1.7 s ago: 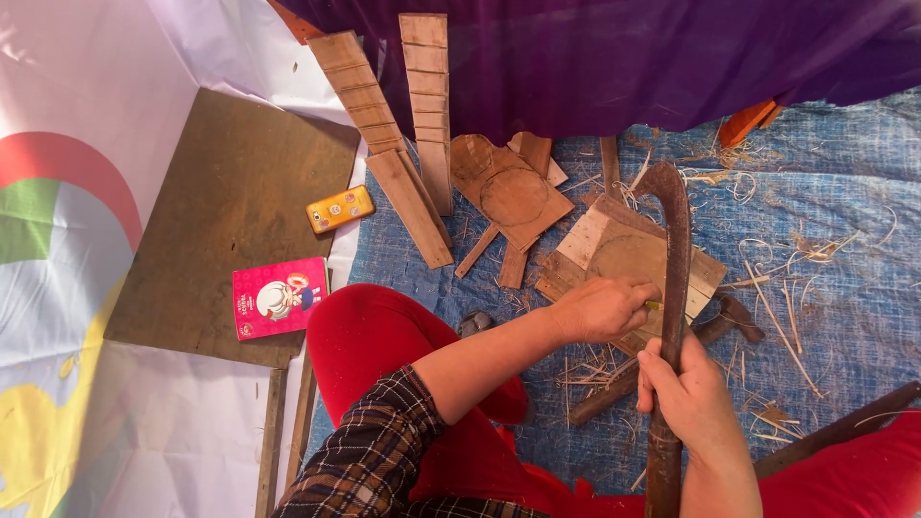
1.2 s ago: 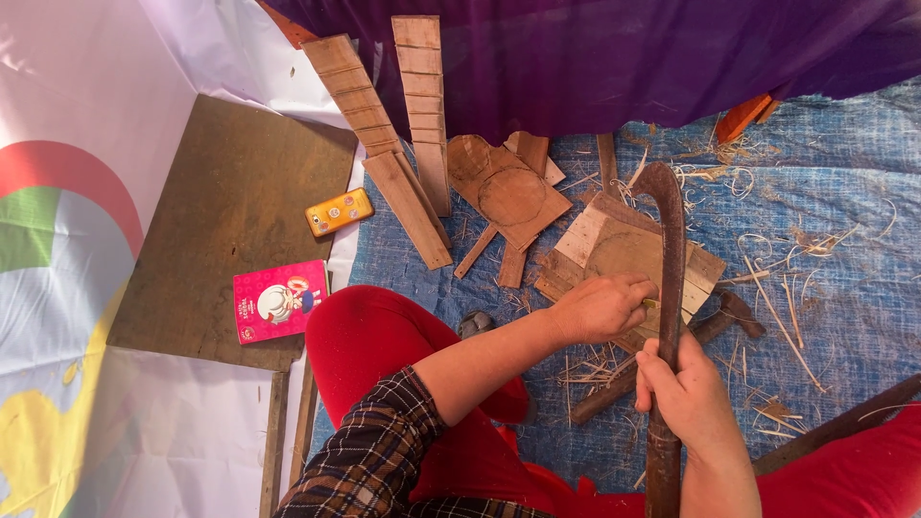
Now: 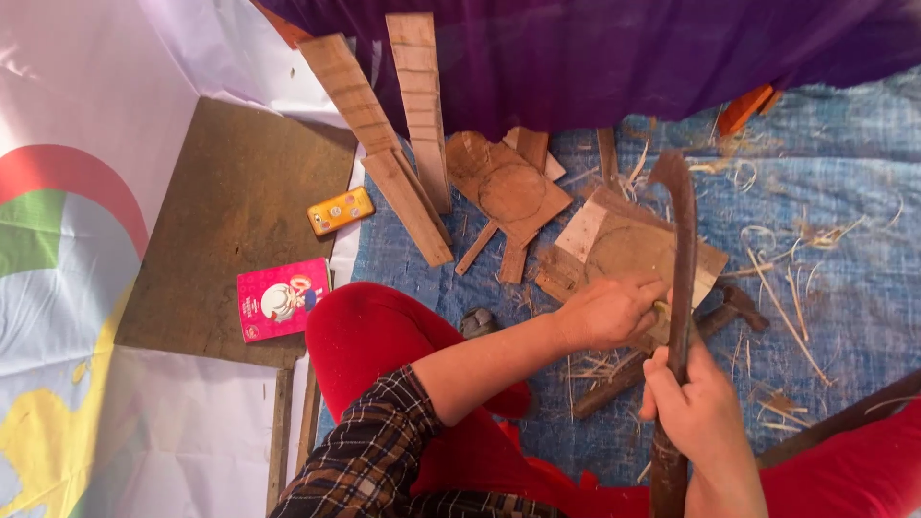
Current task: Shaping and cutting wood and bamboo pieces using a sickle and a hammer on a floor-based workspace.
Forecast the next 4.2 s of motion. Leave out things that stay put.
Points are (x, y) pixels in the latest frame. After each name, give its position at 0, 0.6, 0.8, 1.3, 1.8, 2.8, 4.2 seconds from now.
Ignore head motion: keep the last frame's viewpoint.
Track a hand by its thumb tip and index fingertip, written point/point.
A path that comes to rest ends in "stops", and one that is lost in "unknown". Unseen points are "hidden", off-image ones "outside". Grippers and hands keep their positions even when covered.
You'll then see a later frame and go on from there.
long-handled curved sickle: (679, 334) (667, 340) (661, 345) (667, 342) (643, 362) (689, 355) (701, 319)
thin bamboo strip: (659, 304) (647, 297) (646, 304) (665, 298) (662, 299) (664, 260) (651, 256)
left hand: (648, 313)/(664, 293) (639, 313)/(644, 297) (636, 307)/(637, 297) (658, 309)/(653, 291) (653, 302)/(644, 291) (612, 225)/(610, 229) (579, 247)/(583, 247)
right hand: (656, 359)/(662, 309) (649, 357)/(646, 338) (645, 355)/(650, 322) (651, 345)/(646, 317) (621, 341)/(628, 332) (668, 340)/(658, 331) (690, 317)/(722, 290)

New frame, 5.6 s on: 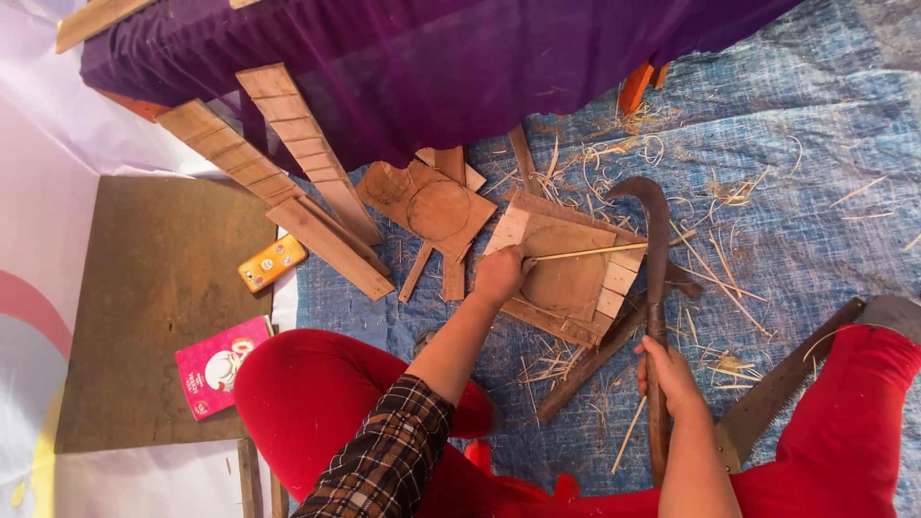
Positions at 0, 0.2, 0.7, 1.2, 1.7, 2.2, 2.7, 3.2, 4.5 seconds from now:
long-handled curved sickle: (656, 309) (685, 296) (661, 300) (679, 299) (704, 287) (672, 299) (769, 278) (668, 309) (754, 285)
right hand: (643, 334)/(638, 351) (657, 325)/(672, 344) (648, 355)/(656, 361) (659, 355)/(666, 357) (665, 336)/(678, 347) (657, 352)/(661, 354) (694, 329)/(710, 336) (650, 354)/(652, 353) (686, 332)/(704, 333)

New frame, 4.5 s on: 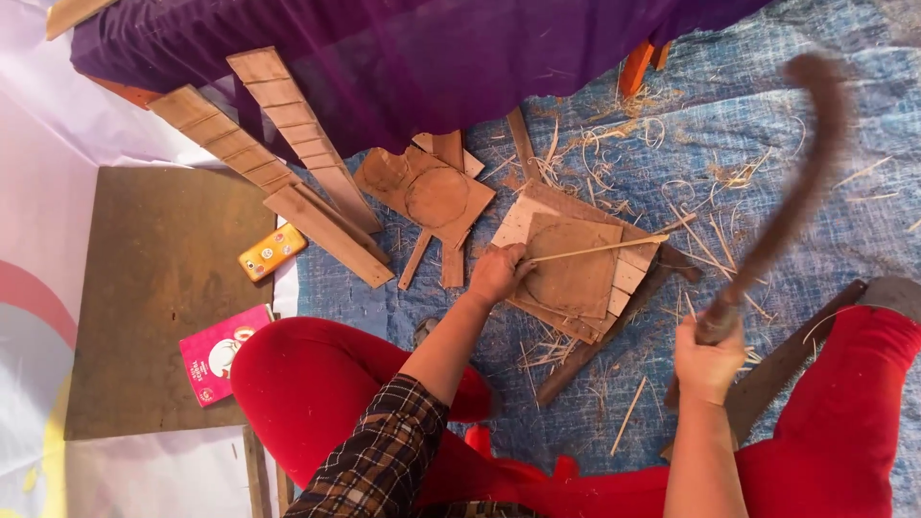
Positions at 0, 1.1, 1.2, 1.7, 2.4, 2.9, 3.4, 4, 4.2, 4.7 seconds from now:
long-handled curved sickle: (751, 270) (664, 304) (664, 301) (667, 318) (776, 266) (755, 384) (605, 356) (574, 379) stops
thin bamboo strip: (590, 250) (593, 267) (595, 259) (546, 186) (578, 151) (595, 221) (528, 269) (518, 293) (517, 294) (512, 299)
left hand: (532, 265)/(522, 262) (545, 276)/(539, 273) (546, 280)/(539, 276) (515, 237)/(519, 244) (527, 238)/(549, 254) (539, 260)/(552, 256) (515, 276)/(516, 264) (509, 298)/(501, 289) (512, 302)/(499, 291) (509, 307)/(496, 298)
right hand: (683, 318)/(701, 319) (656, 350)/(668, 350) (651, 352)/(660, 354) (654, 336)/(668, 346) (674, 307)/(704, 288) (743, 302)/(771, 269) (604, 367)/(626, 337) (617, 313)/(622, 297) (607, 321)/(609, 311) (597, 326)/(606, 329)

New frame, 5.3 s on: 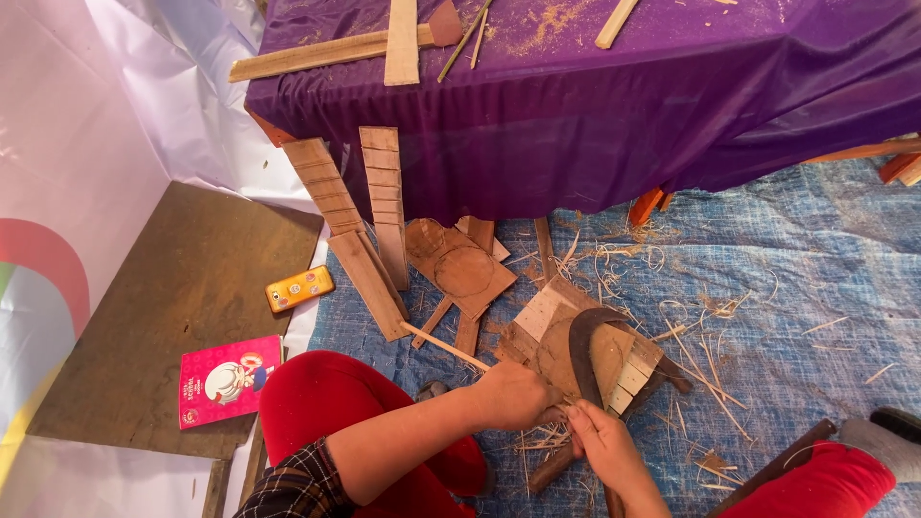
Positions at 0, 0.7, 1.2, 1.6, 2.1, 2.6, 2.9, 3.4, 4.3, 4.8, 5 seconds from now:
long-handled curved sickle: (599, 424) (599, 424) (599, 424) (599, 424) (633, 408) (615, 431) (615, 434) (618, 432) (626, 440) (680, 444) (614, 460)
thin bamboo strip: (497, 374) (506, 389) (493, 388) (532, 358) (553, 316) (553, 342) (558, 347) (556, 347) (544, 361) (558, 367) (551, 357)
left hand: (562, 419)/(539, 404) (565, 413)/(553, 408) (555, 402)/(554, 403) (566, 346)/(569, 353) (523, 311)/(533, 305) (527, 348)/(515, 336) (526, 352)/(513, 370) (524, 354)/(517, 378) (510, 361)/(502, 376) (510, 387)/(498, 398) (510, 388)/(501, 390)
right hand: (574, 411)/(567, 427) (589, 420)/(583, 413) (586, 418)/(594, 417) (584, 418)/(618, 387) (602, 400)/(601, 394) (577, 411)/(582, 399) (575, 410)/(585, 411) (579, 404)/(590, 411) (588, 407)/(598, 414) (646, 404)/(655, 406) (587, 438)/(595, 424)

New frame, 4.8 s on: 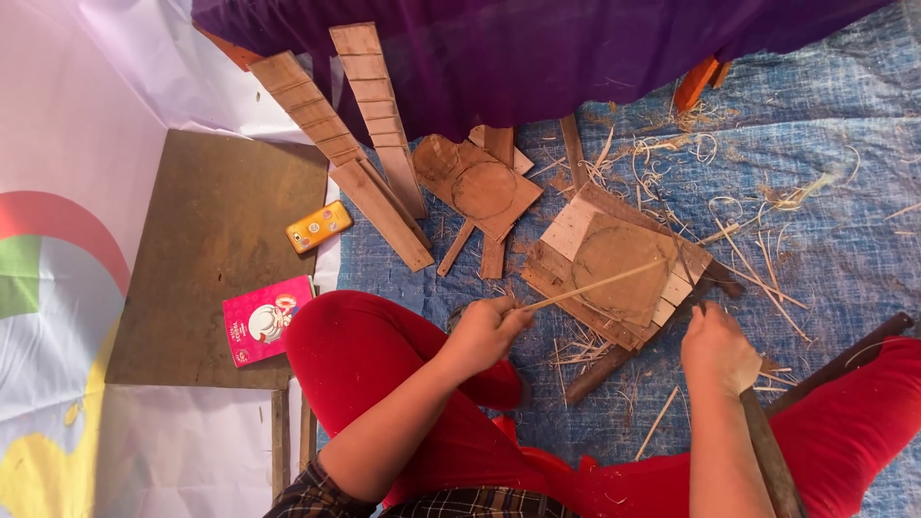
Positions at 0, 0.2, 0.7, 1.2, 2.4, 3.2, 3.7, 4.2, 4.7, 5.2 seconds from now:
long-handled curved sickle: (727, 360) (652, 384) (654, 382) (654, 378) (638, 394) (687, 366) (694, 358) (759, 374) (665, 408) (701, 379)
thin bamboo strip: (587, 286) (579, 275) (571, 291) (571, 282) (569, 279) (580, 290) (597, 281) (617, 280) (598, 253) (600, 278)
left hand: (534, 311)/(524, 323) (536, 311)/(527, 314) (539, 319)/(529, 326) (533, 314)/(526, 323) (529, 321)/(526, 324) (534, 324)/(530, 327) (544, 323)/(536, 325) (545, 329)/(539, 330) (545, 321)/(556, 325) (543, 333)/(553, 326)
right hand: (690, 313)/(701, 315) (623, 353)/(632, 339) (614, 351)/(626, 349) (612, 340)/(619, 335) (595, 366)/(601, 356) (646, 332)/(656, 335) (651, 322)/(663, 325) (721, 302)/(735, 312) (619, 369)/(630, 364) (657, 343)/(671, 340)

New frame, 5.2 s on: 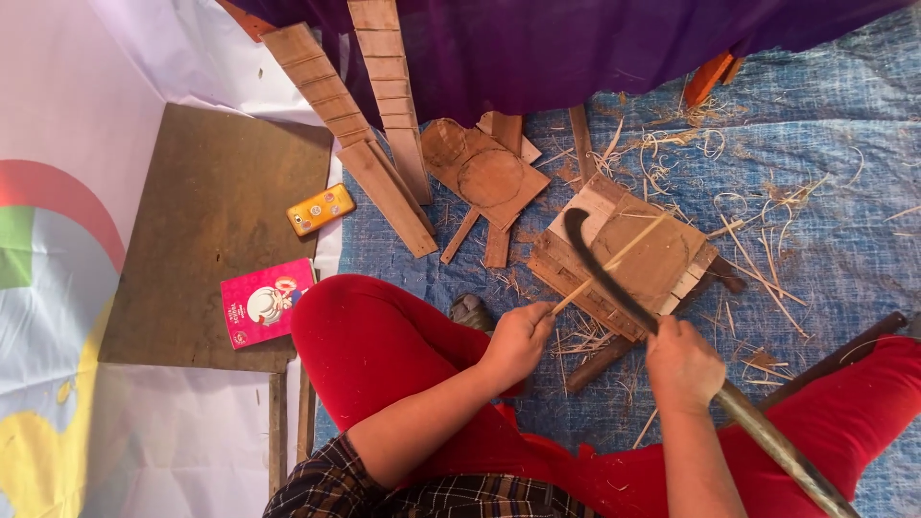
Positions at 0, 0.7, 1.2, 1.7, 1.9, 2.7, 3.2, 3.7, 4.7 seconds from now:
long-handled curved sickle: (698, 370) (686, 386) (676, 383) (733, 370) (679, 398) (682, 411) (748, 375) (684, 405) (686, 402)
thin bamboo strip: (607, 266) (643, 226) (641, 245) (609, 298) (656, 268) (657, 273) (645, 319) (648, 267) (651, 266)
left hand: (550, 319)/(559, 312) (582, 306)/(586, 304) (580, 310)/(589, 313) (558, 351)/(569, 355) (591, 327)/(595, 333) (592, 332)/(596, 345) (579, 371)/(597, 369) (589, 328)/(598, 330) (590, 327)/(599, 321)
right hand: (656, 334)/(670, 331) (641, 347)/(655, 334) (638, 354)/(640, 336) (699, 325)/(708, 331) (640, 363)/(643, 351) (647, 375)/(648, 360) (709, 331)/(716, 338) (642, 369)/(646, 360) (640, 372)/(644, 360)

